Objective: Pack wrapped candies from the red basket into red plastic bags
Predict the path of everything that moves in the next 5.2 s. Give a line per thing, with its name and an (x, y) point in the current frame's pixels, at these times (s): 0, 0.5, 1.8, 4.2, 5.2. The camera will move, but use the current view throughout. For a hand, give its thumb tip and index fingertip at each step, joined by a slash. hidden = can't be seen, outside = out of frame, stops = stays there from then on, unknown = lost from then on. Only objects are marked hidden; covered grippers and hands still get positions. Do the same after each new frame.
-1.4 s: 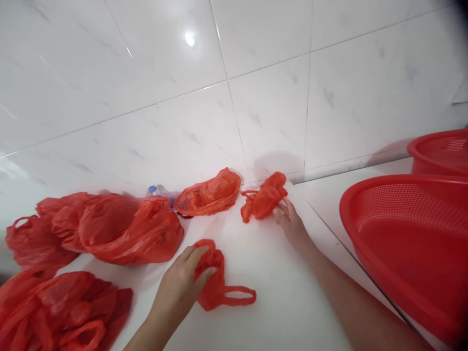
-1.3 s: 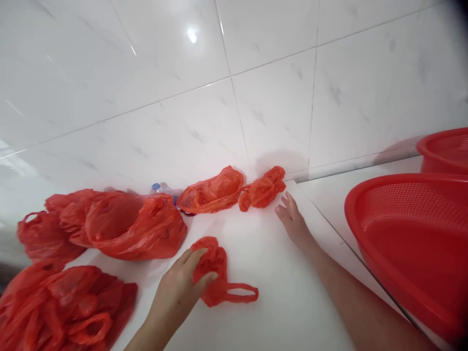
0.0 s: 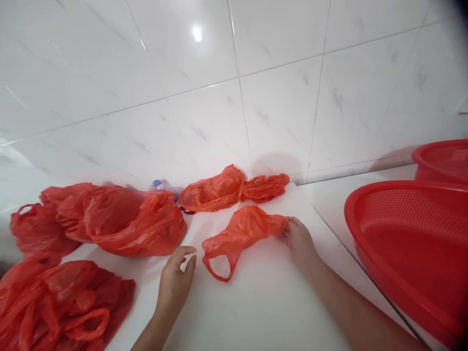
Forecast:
red plastic bag with loop handles: (245, 231) (249, 231) (240, 238) (246, 261) (251, 261)
left hand: (193, 256)/(194, 252) (236, 242)/(245, 216) (222, 246)/(229, 239) (225, 277)/(237, 249) (232, 286)/(241, 243)
right hand: (281, 221)/(281, 221) (274, 227)/(274, 235) (263, 236)/(255, 234) (259, 258)/(266, 250) (261, 254)/(265, 246)

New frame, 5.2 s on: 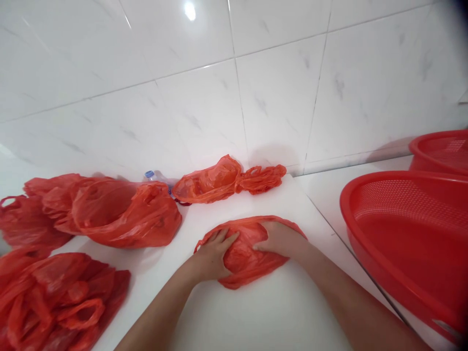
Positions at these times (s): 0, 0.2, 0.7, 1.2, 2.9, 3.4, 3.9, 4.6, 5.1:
red plastic bag with loop handles: (246, 251) (244, 252) (237, 249) (238, 250) (218, 244) (209, 259) (217, 259) (226, 254) (210, 262)
left hand: (227, 275)/(236, 233) (229, 274)/(238, 234) (223, 271)/(231, 234) (239, 258)/(238, 237) unknown
right hand: (256, 244)/(260, 236) (254, 233)/(251, 233) (248, 254)/(249, 230) (252, 266)/(246, 229) (254, 266)/(245, 245) (253, 282)/(248, 266) (248, 282)/(243, 277) (244, 286)/(239, 267) unknown

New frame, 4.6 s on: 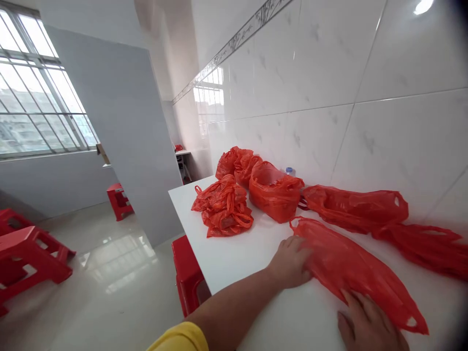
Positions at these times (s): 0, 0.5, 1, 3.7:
red plastic bag with loop handles: (351, 268) (337, 258) (343, 258) (353, 263)
small clear bottle with blue cap: (291, 173) (291, 173) (291, 173) (295, 146)
left hand: (314, 275)/(317, 254) (314, 280)/(314, 253) (317, 284)/(319, 258) (296, 125)/(296, 117)

